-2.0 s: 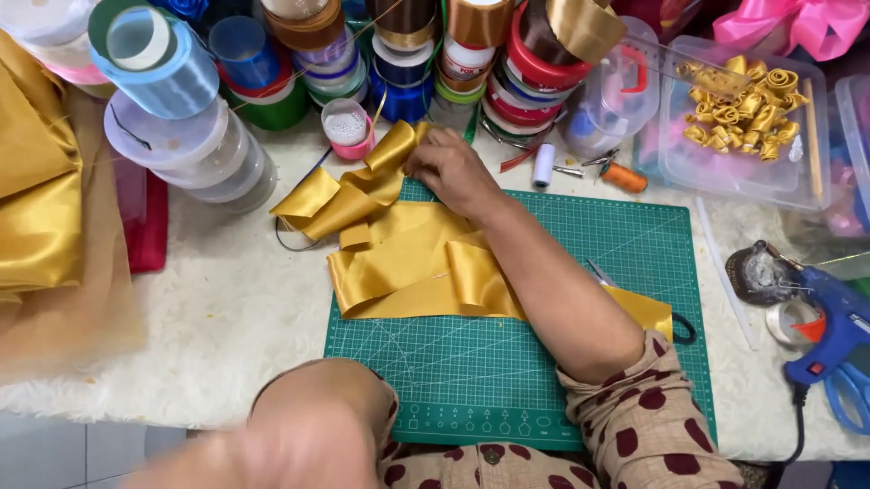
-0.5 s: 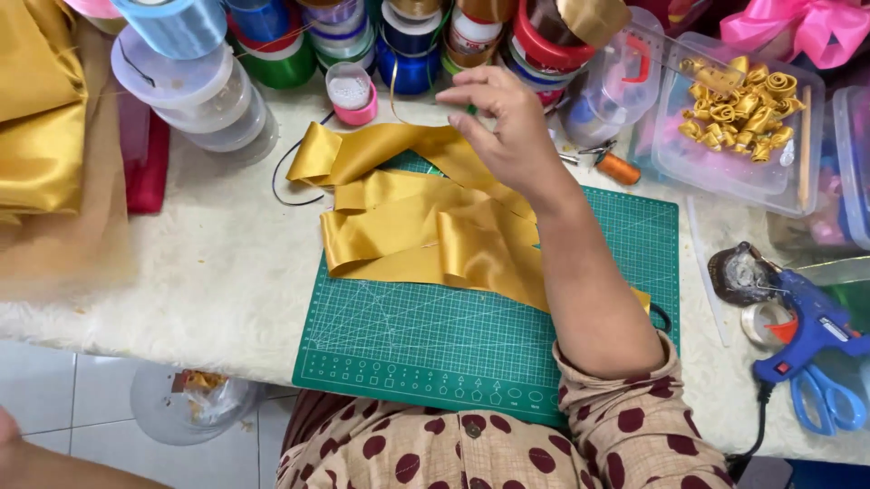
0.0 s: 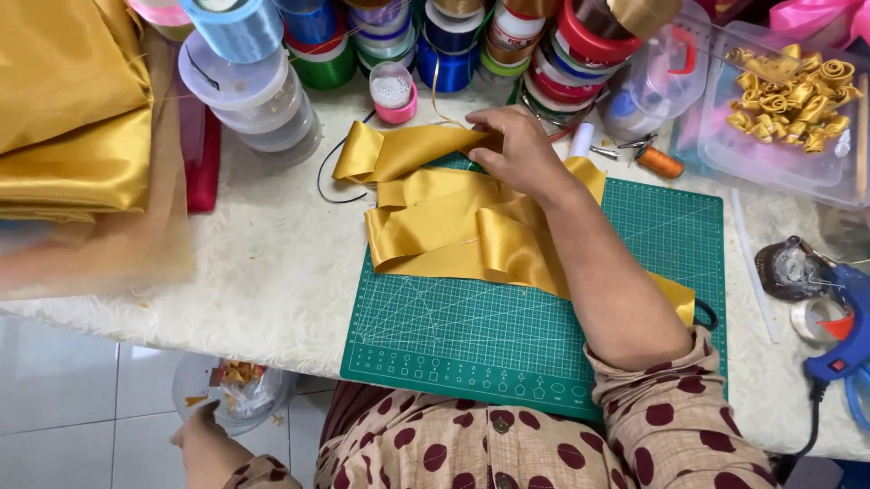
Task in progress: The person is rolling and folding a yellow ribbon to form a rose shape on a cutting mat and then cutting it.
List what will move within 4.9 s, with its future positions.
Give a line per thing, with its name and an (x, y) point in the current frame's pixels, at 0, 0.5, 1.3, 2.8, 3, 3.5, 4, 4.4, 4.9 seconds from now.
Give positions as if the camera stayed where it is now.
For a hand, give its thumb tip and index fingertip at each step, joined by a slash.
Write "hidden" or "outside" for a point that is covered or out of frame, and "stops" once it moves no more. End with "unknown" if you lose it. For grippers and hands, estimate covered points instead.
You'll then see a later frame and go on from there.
yellow satin ribbon for the rose: (421, 145) (472, 145) (490, 18) (670, 97) (685, 102) (688, 116) (629, 96) (626, 89) (633, 112)
left hand: (162, 424)/(170, 408) (93, 340)/(125, 295) outside (659, 89)/(652, 95) (680, 98)/(678, 102) (645, 114)/(652, 114) (605, 77)/(632, 54) (578, 5)/(625, 32) (618, 81)/(644, 27)
right hand: (475, 155)/(470, 123) (495, 109)/(490, 106) (577, 278)/(583, 251) (676, 147)/(710, 64) (666, 110)/(716, 29) (663, 113)/(683, 98) (676, 87)/(651, 80) (649, 86)/(643, 68) (642, 109)/(636, 41)

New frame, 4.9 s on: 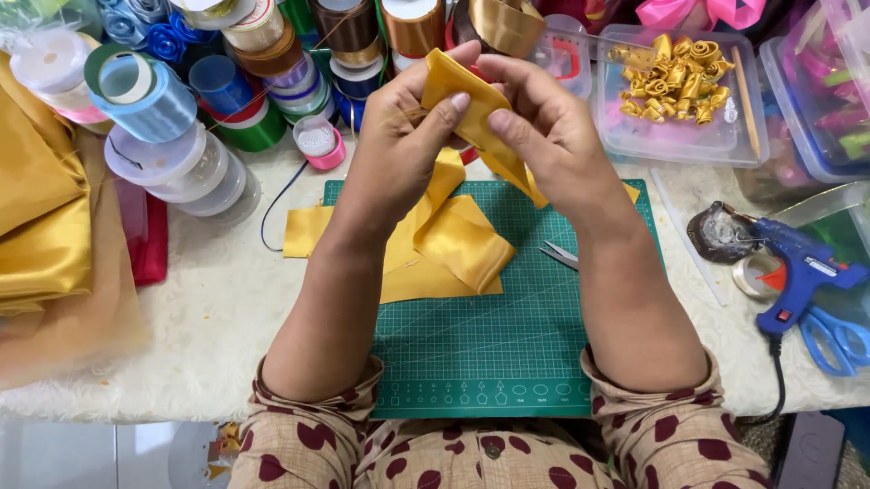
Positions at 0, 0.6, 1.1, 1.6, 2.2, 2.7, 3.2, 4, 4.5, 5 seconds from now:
yellow satin ribbon for the rose: (476, 120) (500, 117) (509, 127) (537, 147) (551, 145) (546, 147) (545, 148) (550, 150) (542, 147) (543, 148)
left hand: (466, 96)/(480, 49) (470, 94)/(438, 22) (478, 105)/(476, 58) (495, 103)/(508, 93) (503, 105)/(512, 95) (498, 99)/(507, 96) (498, 110)/(506, 101) (506, 118)/(518, 102) (498, 111)/(504, 104) (506, 109)/(509, 103)
right hand: (491, 115)/(478, 61) (494, 118)/(488, 93) (496, 114)/(493, 108) (503, 110)/(505, 121) (524, 104)/(515, 112) (517, 108)/(515, 109) (510, 109)/(503, 113) (515, 102)/(518, 115) (506, 105)/(509, 114) (515, 106)/(509, 114)

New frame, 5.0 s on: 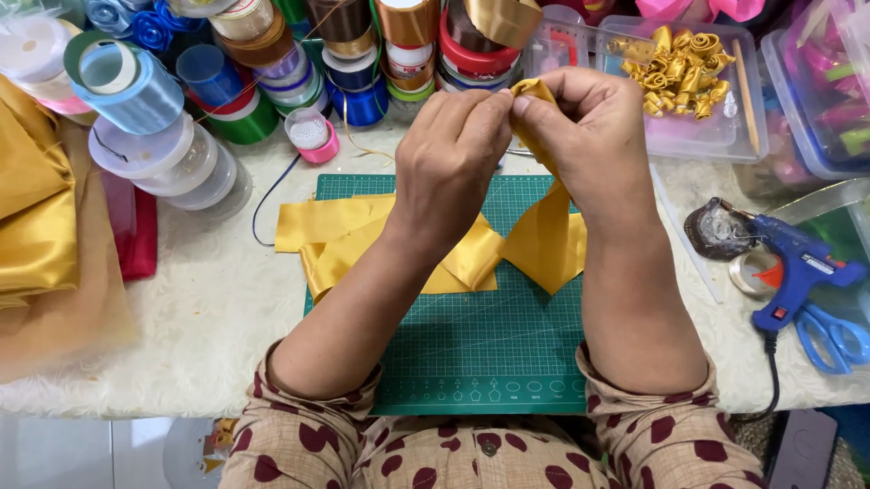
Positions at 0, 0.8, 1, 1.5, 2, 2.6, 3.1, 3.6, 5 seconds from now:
yellow satin ribbon for the rose: (541, 144) (544, 143) (542, 144) (556, 144) (549, 144) (539, 114) (548, 122) (543, 137) (547, 116)
left hand: (503, 103)/(506, 97) (502, 108)/(499, 110) (502, 100)/(495, 114) (519, 111)/(522, 109) (504, 102)/(499, 113) (499, 94)/(486, 132) (521, 122)/(517, 106) (497, 107)/(495, 118) (520, 124)/(504, 115)
right hand: (512, 100)/(507, 108) (512, 102)/(511, 115) (512, 101)/(510, 114) (527, 101)/(519, 109) (520, 104)/(513, 108) (508, 102)/(512, 113) (528, 105)/(517, 114) (514, 118)/(505, 110) (511, 113)/(518, 133)

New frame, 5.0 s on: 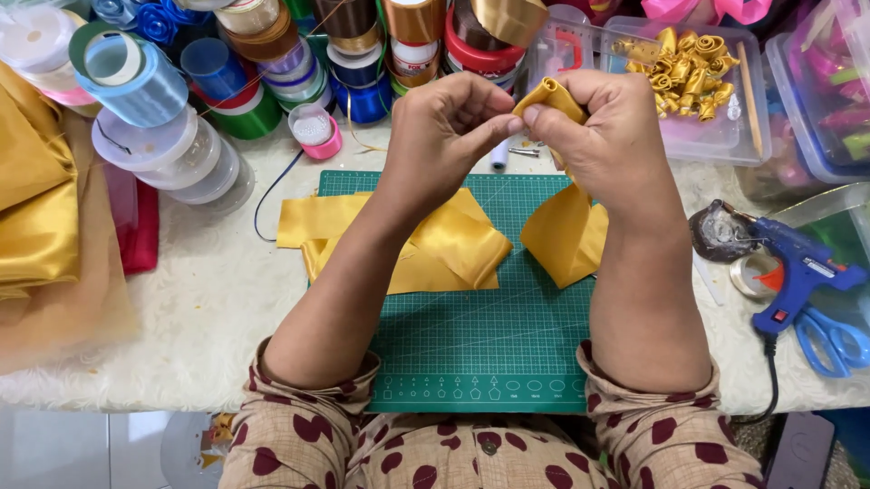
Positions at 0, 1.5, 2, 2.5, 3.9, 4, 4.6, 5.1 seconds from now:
yellow satin ribbon for the rose: (555, 115) (560, 105) (561, 110) (558, 122) (540, 127) (537, 126) (544, 112) (541, 107)
left hand: (527, 123)/(511, 114) (523, 109)/(517, 96) (532, 127)/(530, 120) (521, 109)/(519, 112) (503, 131)/(512, 133) (503, 128)/(510, 133) (510, 132)/(513, 134) (513, 125)/(510, 133)
right hand: (518, 112)/(525, 132) (527, 92)/(531, 116) (529, 116)/(527, 121) (528, 89)/(528, 93) (536, 122)/(532, 122) (535, 126)/(532, 126) (518, 114)/(519, 119) (517, 111)/(526, 129)

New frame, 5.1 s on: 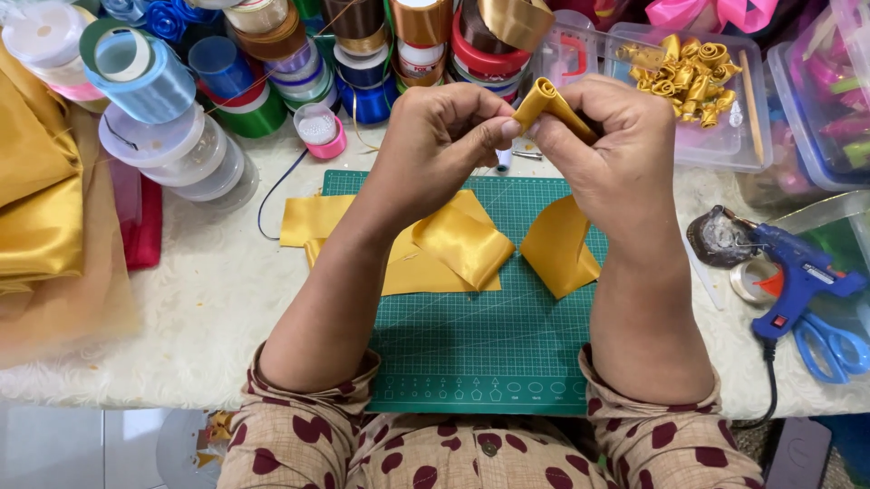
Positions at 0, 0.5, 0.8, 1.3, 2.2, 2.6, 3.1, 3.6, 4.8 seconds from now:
yellow satin ribbon for the rose: (549, 109) (540, 107) (544, 106) (552, 104) (563, 100) (555, 107) (555, 95) (553, 96) (547, 88)
left hand: (522, 126)/(518, 134) (515, 123)/(513, 119) (511, 114)/(507, 111) (516, 103)/(502, 120) (532, 116)/(527, 110) (530, 116)/(516, 112) (521, 105)/(526, 99) stops
right hand: (526, 112)/(534, 131) (526, 114)/(526, 128) (526, 102)/(538, 141) (534, 102)/(524, 113) (545, 100)/(541, 122) (530, 111)/(523, 118) (537, 88)/(562, 42) (533, 89)/(540, 42) (539, 94)/(535, 91)

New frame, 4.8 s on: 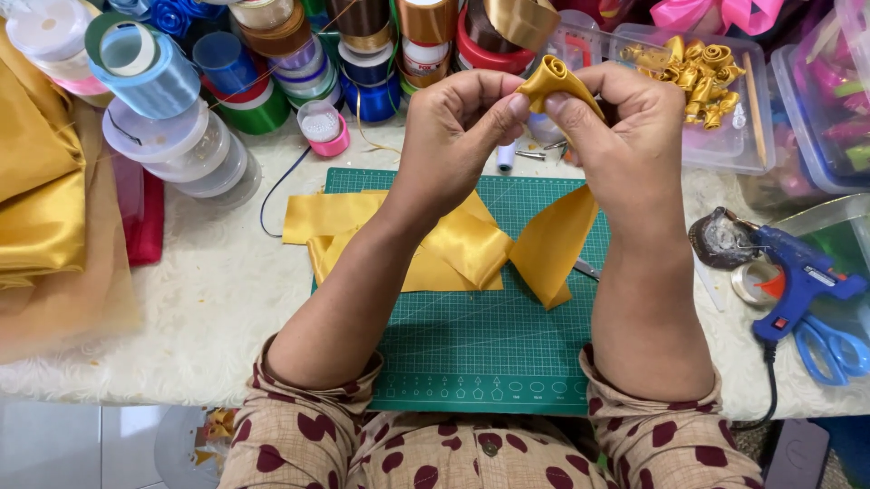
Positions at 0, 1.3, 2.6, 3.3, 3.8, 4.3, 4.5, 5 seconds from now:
yellow satin ribbon for the rose: (555, 88) (557, 88) (575, 103) (586, 128) (583, 139) (573, 165) (580, 161) (556, 132)
left hand: (527, 99)/(532, 93) (530, 102)/(532, 97) (551, 129)/(546, 118) (545, 128)/(529, 134) (546, 147)/(539, 144) (530, 179)/(532, 171) (543, 175)/(526, 171) (526, 142)/(507, 136)
right hand: (547, 94)/(542, 91) (539, 101)/(546, 101) (543, 103)/(557, 106) (549, 122)/(564, 114) (551, 134)/(557, 132) (546, 169)/(542, 175) (555, 168)/(548, 167) (549, 133)/(544, 118)

